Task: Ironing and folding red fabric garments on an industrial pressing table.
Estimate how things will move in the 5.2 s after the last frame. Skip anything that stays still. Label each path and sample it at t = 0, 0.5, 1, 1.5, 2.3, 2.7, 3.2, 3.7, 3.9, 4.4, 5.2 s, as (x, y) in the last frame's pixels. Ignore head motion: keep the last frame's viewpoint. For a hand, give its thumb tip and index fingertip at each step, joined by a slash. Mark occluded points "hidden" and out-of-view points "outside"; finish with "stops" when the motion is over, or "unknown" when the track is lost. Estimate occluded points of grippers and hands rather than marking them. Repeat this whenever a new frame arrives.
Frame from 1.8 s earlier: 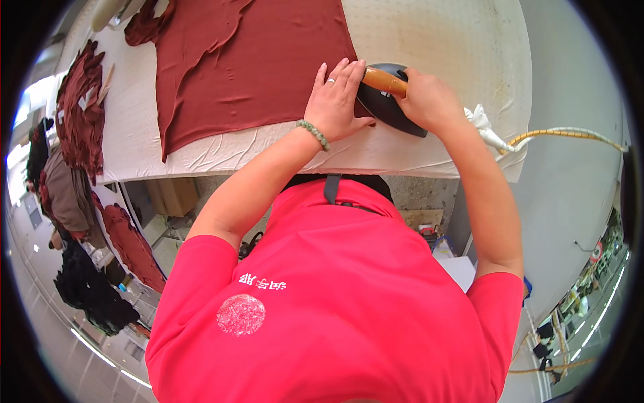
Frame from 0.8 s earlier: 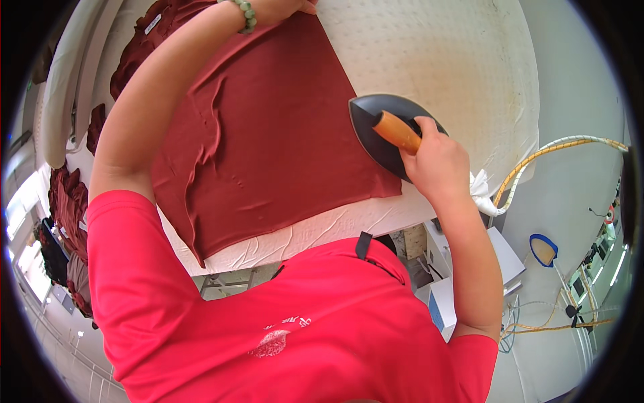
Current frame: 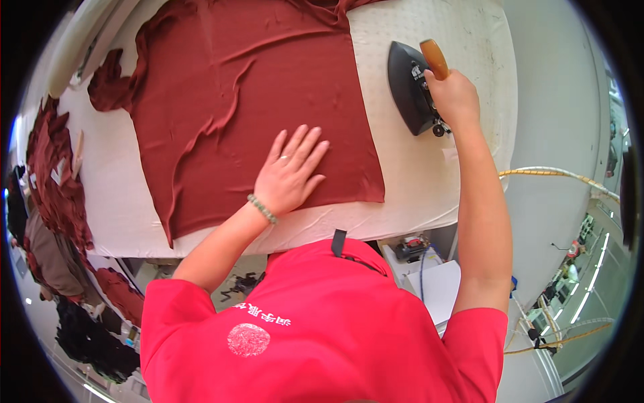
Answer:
black steam iron with wooden handle: (416, 87) (343, 117) (335, 150) (441, 74) (452, 95) stops
dark red long-sleeved V-neck top: (257, 111) (257, 111) (250, 115) (250, 106) (258, 93) (239, 109) (237, 113) (250, 126) (243, 139) (236, 144) (233, 140)
left hand: (319, 170)/(326, 140) (260, 214)/(265, 212) (261, 204)/(272, 219) (262, 204)/(271, 213) (185, 225)/(185, 228) (184, 236)/(185, 237) (169, 189)/(178, 182) (144, 87)/(146, 90) (150, 92)/(148, 94) (139, 100)/(146, 99) (145, 106)/(137, 107)
right hand: (426, 71)/(440, 84) (348, 122)/(366, 105) (347, 155)/(351, 134) (448, 63)/(457, 58) (427, 174)/(429, 179) (264, 220)/(268, 223) (201, 239)/(199, 233) (223, 228)/(221, 234) (219, 230)/(217, 236) (215, 232)/(214, 235) (215, 235)/(217, 248)

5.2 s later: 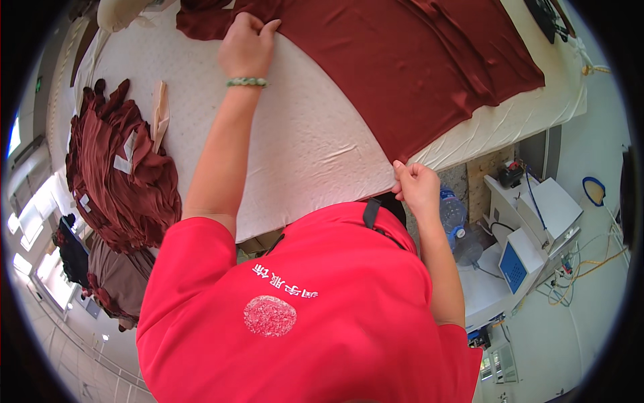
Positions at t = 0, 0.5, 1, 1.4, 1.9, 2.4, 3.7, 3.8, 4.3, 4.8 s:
black steam iron with wooden handle: (545, 17) (545, 17) (545, 17) (545, 17) (545, 17) (545, 17) (534, 3) (529, 0) (546, 27) (404, 159)
dark red long-sleeved V-neck top: (408, 48) (417, 33) stops
left hand: (276, 23)/(259, 28) (350, 88)/(301, 33) (352, 94)/(292, 30) (354, 95)/(289, 31) unknown
right hand: (397, 162)/(399, 179) (413, 169)/(422, 172) (352, 25)/outside (348, 32)/(327, 4) (322, 30)/(301, 7) (370, 31)/(365, 3) unknown

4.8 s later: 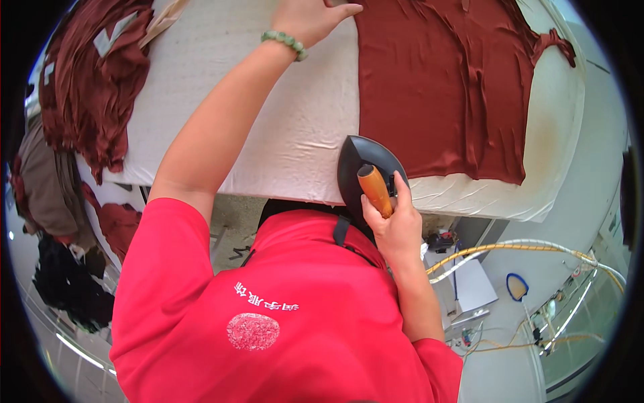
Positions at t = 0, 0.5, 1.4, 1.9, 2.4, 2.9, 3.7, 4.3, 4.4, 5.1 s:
black steam iron with wooden handle: (371, 183) (354, 73) (390, 71) (376, 94) (500, 128) (548, 156) (547, 161) (518, 152) (465, 166) (461, 171)
dark red long-sleeved V-neck top: (443, 81) (444, 66) (447, 59) (440, 58) (435, 83) (433, 85) (443, 117) (443, 114) (430, 111) (434, 98)
left hand: (352, 5)/(333, 2) outside/(329, 0) outside/(323, 2) outside/(319, 0) outside (349, 125)/(339, 130) (341, 179)/(334, 187) (361, 186)/(366, 189) (365, 190)/(370, 194) (347, 216)/(353, 220)
right hand: (364, 201)/(394, 177) (373, 91)/(398, 84) (404, 88)/(433, 75) (394, 127)/(408, 108) (513, 112)/(519, 118) (550, 143)/(564, 142) (545, 171)/(553, 167) (524, 145)/(530, 138) (473, 152)/(479, 132) (461, 137)/(467, 117)

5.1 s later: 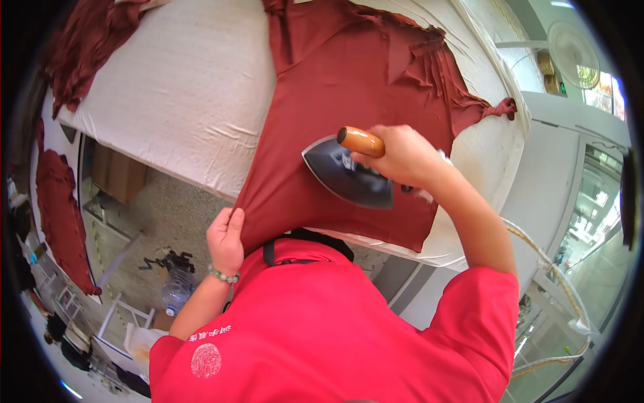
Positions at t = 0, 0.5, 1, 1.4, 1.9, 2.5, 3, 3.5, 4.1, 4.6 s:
black steam iron with wooden handle: (351, 169) (405, 162) (474, 179) (494, 183) (474, 183) (411, 55) (481, 169) (483, 177) stops
dark red long-sleeved V-neck top: (352, 126) (342, 141) (364, 136) (357, 131) (359, 132) (356, 126) (360, 126) (370, 135) (506, 9) (323, 126)
left hand: (238, 212)/(244, 220) (217, 212)/(220, 220) (270, 71)/(276, 46) (308, 33)/(299, 17) (310, 7)/(298, 8) (308, 3)/(298, 7) (303, 2)/(289, 4) (232, 26)/(241, 13) unknown
right hand: (363, 148)/(374, 133) (408, 155)/(416, 149) (479, 178)/(490, 174) (454, 107)/(462, 92) (483, 185)/(488, 190) (414, 51)/(428, 57) (488, 161)/(499, 161) (491, 115)/(489, 105) (606, 154)/(605, 141) (452, 212)/(450, 200)

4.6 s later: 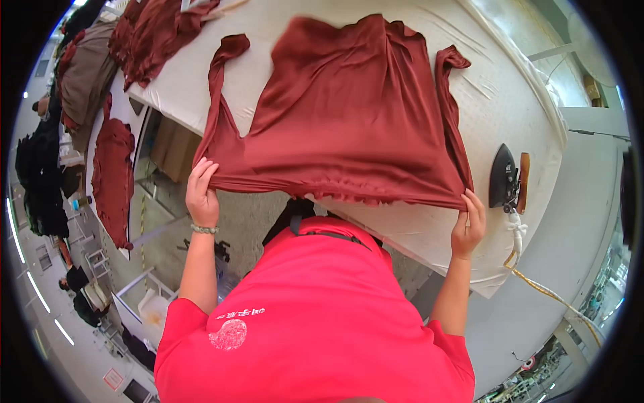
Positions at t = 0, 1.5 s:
dark red long-sleeved V-neck top: (342, 121) (99, 239)
left hand: (206, 184)/(215, 165) (107, 296)/(102, 293)
right hand: (466, 211)/(463, 196) (84, 142)/(81, 144)

